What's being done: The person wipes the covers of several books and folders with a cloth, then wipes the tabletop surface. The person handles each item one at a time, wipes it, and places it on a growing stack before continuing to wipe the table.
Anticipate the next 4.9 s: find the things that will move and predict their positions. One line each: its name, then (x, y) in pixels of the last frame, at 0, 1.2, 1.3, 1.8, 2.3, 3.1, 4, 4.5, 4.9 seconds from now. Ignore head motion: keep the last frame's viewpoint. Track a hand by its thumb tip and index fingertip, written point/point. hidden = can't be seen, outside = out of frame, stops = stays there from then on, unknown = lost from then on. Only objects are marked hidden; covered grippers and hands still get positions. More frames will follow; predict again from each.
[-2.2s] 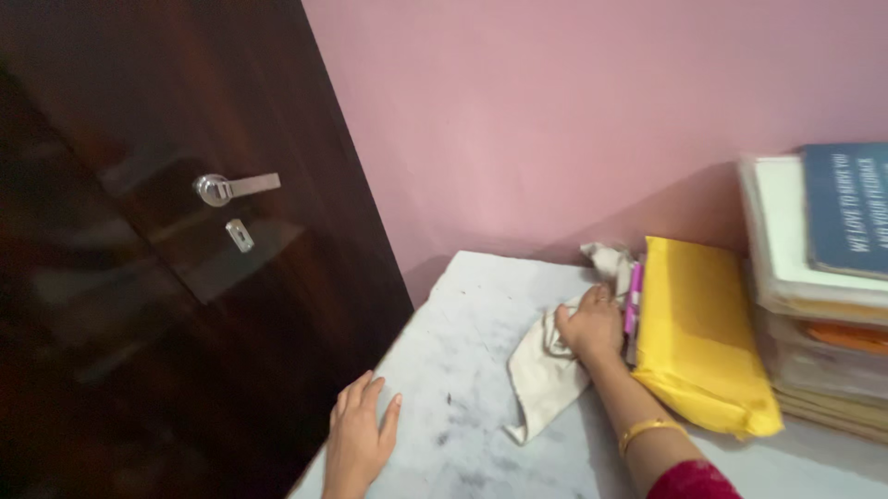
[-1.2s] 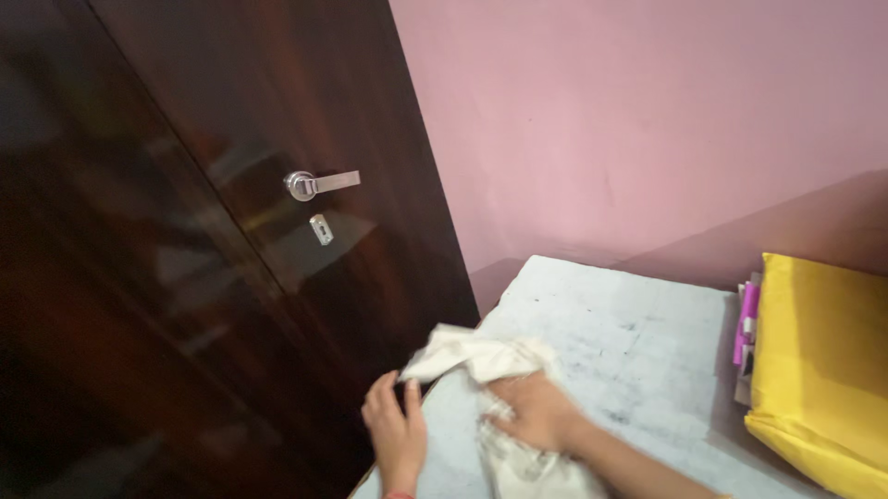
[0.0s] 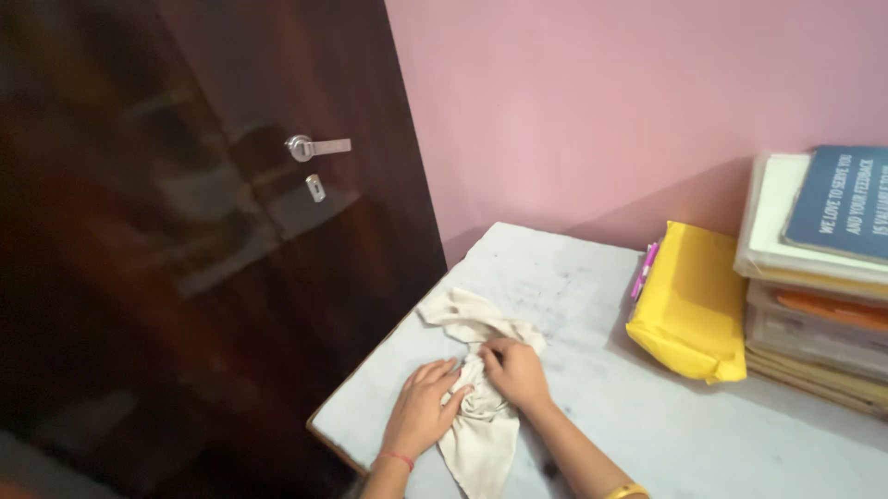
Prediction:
cream cleaning cloth: (477, 381) (460, 393) (501, 419) (496, 394) (572, 289) (432, 367) (526, 337) (617, 395) (543, 468)
left hand: (467, 391)/(458, 374) (305, 319)/(324, 300) (324, 341)/(335, 330) (413, 366)/(396, 343) (424, 351)/(401, 327) (418, 360)/(394, 329) (527, 315)/(493, 290) (614, 432)/(614, 371) (531, 474)/(540, 441)
right hand: (482, 351)/(484, 349) (515, 380)/(519, 344) (526, 395)/(517, 338) (491, 450)/(481, 406) (575, 261)/(599, 244) (415, 381)/(407, 347) (630, 376)/(639, 351) (626, 404)/(636, 363) outside/(568, 474)

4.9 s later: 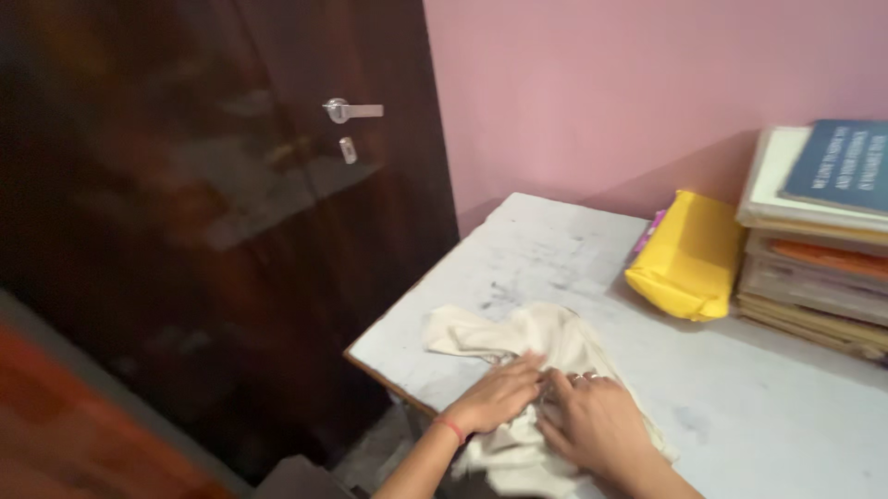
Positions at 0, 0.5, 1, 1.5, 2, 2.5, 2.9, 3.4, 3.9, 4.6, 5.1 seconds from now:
cream cleaning cloth: (541, 381) (426, 346) (387, 326) (477, 245) (408, 301) (395, 347) (452, 390) (698, 465) (485, 401) (703, 473) (638, 362)
left hand: (531, 384)/(539, 364) (358, 314)/(348, 307) (363, 328)/(337, 313) (385, 311)/(353, 301) (370, 307)/(337, 301) (381, 363)/(364, 345) (492, 425)/(470, 376) outside (494, 474)/(496, 402) outside/(728, 432) (679, 343)/(632, 304)
right hand: (553, 427)/(561, 387) (407, 394)/(408, 347) (375, 344)/(371, 308) (466, 248)/(483, 229) (385, 305)/(406, 298) (383, 393)/(364, 344) (499, 461)/(465, 409) outside (526, 480)/(505, 432) outside outside/(862, 451)

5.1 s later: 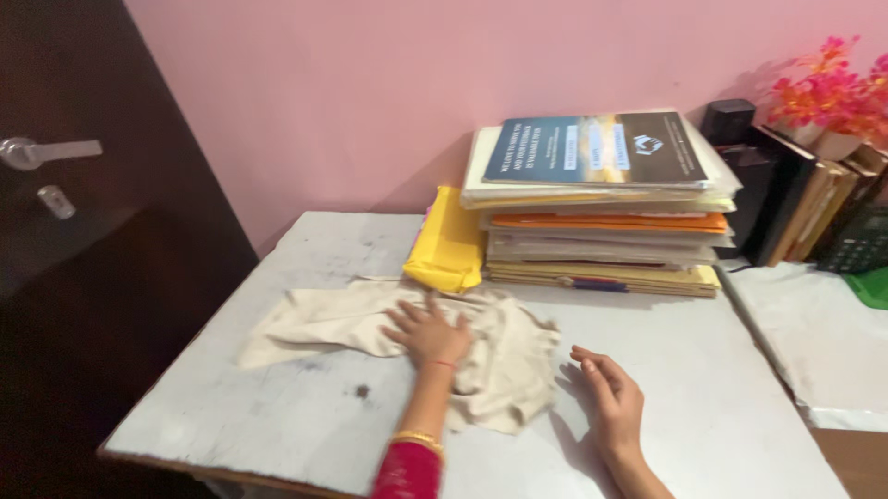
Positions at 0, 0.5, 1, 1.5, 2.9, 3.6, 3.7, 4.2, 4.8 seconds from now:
cream cleaning cloth: (437, 344) (651, 403) (532, 358) (671, 345) (676, 455) (764, 415) (773, 423) (782, 462) outside
left hand: (462, 317)/(423, 295) (599, 411)/(616, 399) (481, 356)/(471, 332) (473, 352)/(463, 337) (598, 470)/(584, 419) (808, 433)/(750, 378) (811, 438)/(751, 381) outside/(793, 434) outside
right hand: (589, 366)/(576, 357) (599, 409)/(603, 357) (493, 431)/(482, 389) (641, 334)/(656, 324) outside/(609, 444) (799, 488)/(776, 441) (804, 487)/(782, 448) outside outside

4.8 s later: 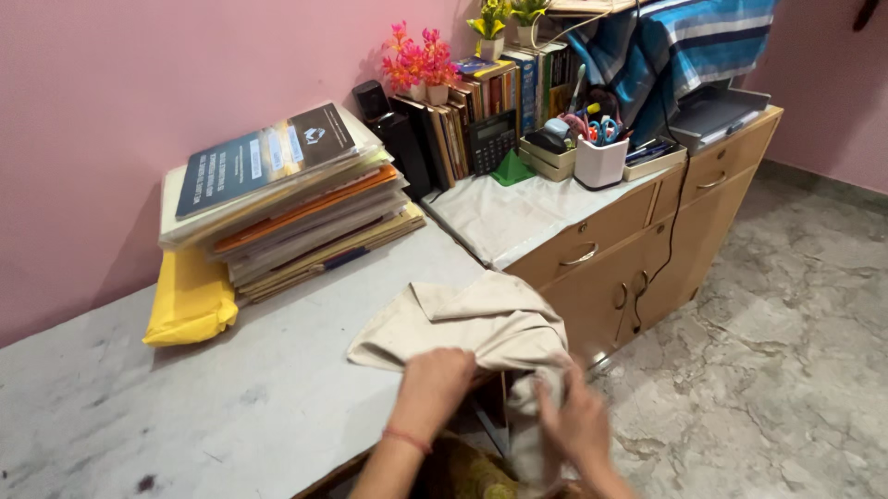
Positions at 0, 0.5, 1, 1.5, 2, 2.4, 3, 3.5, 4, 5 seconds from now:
cream cleaning cloth: (479, 333) (504, 297) (431, 368) (432, 316) (454, 333) (444, 355) (485, 328) (454, 353) (416, 400) (401, 375)
left hand: (463, 366)/(458, 374) (419, 267)/(420, 259) (410, 328)/(406, 316) (396, 310)/(393, 306) (417, 323)/(410, 316) (390, 318)/(382, 310) (527, 338)/(529, 295) (473, 386)/(470, 361) (433, 409)/(443, 387) (387, 451)/(378, 383)
right hand: (538, 385)/(552, 365) (627, 259)/(612, 215) (471, 374)/(466, 331) (472, 291)/(470, 262) (487, 340)/(503, 304) (403, 374)/(395, 347) (536, 282)/(534, 275) (466, 362)/(480, 320) (527, 267)/(512, 260) (409, 410)/(406, 377)

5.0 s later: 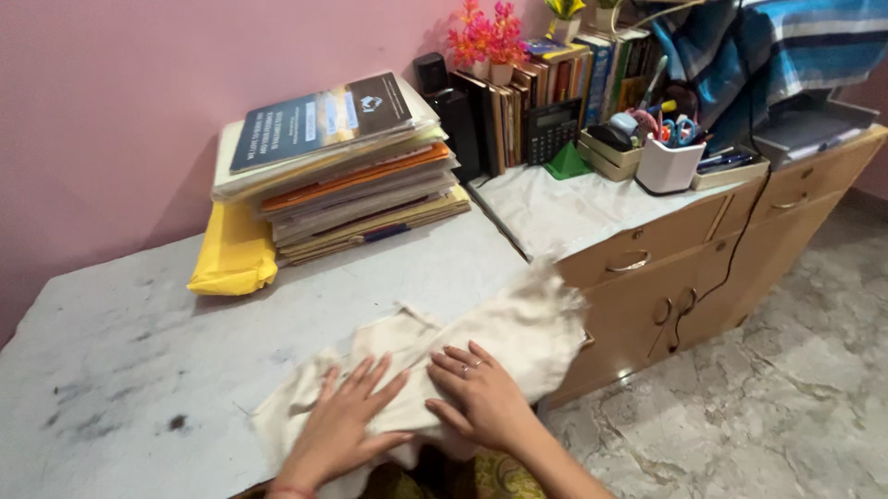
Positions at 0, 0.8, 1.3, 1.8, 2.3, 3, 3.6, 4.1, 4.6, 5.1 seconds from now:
cream cleaning cloth: (430, 367) (522, 294) (482, 304) (389, 303) (397, 322) (380, 305) (496, 319) (511, 327) (509, 320) (383, 279)
left hand: (407, 440)/(407, 371) (499, 261)/(488, 240) (410, 228)/(417, 228) (306, 210)/(335, 198) (326, 325)/(314, 313) (346, 325)/(331, 304) (468, 387)/(474, 362) (478, 394)/(484, 358) (499, 398)/(469, 333) (415, 285)/(384, 265)
right hand: (433, 404)/(435, 371) (616, 249)/(614, 234) (568, 233)/(565, 229) (462, 307)/(446, 276) (381, 353)/(374, 317) (372, 340)/(364, 308) (499, 354)/(503, 326) (520, 357)/(522, 331) (505, 358)/(508, 319) (512, 258)/(508, 249)

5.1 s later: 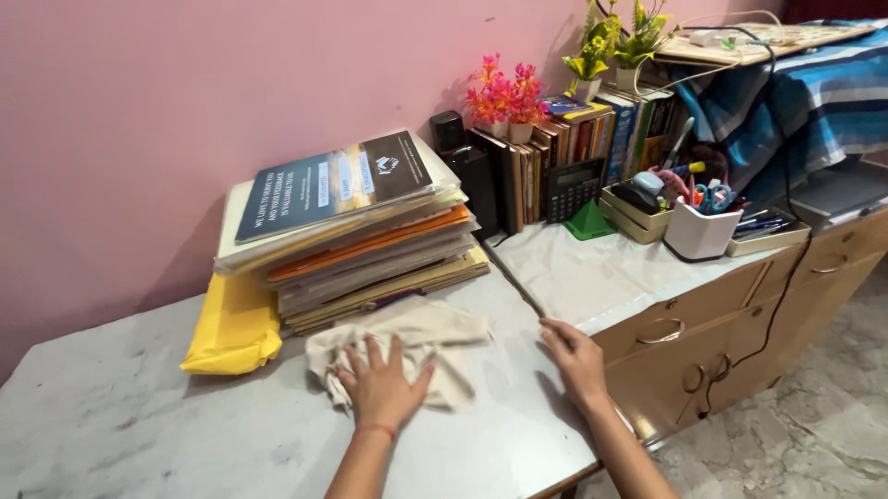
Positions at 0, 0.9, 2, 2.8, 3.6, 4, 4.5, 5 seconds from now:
cream cleaning cloth: (395, 353) outside (622, 454) (665, 323) (608, 357) (540, 458) (452, 433) (422, 339)
left hand: (433, 363)/(397, 335) outside/(449, 475) outside (574, 339)/(572, 315) (490, 333)/(487, 309) (405, 419)/(403, 399) (418, 440)/(398, 391) (408, 330)/(374, 312)
right hand: (545, 333)/(540, 320) (581, 383)/(581, 371) (661, 446)/(649, 441) (799, 327)/(796, 320) (744, 290)/(741, 303) (605, 426)/(593, 383) (485, 481)/(460, 452) (434, 332)/(424, 298)

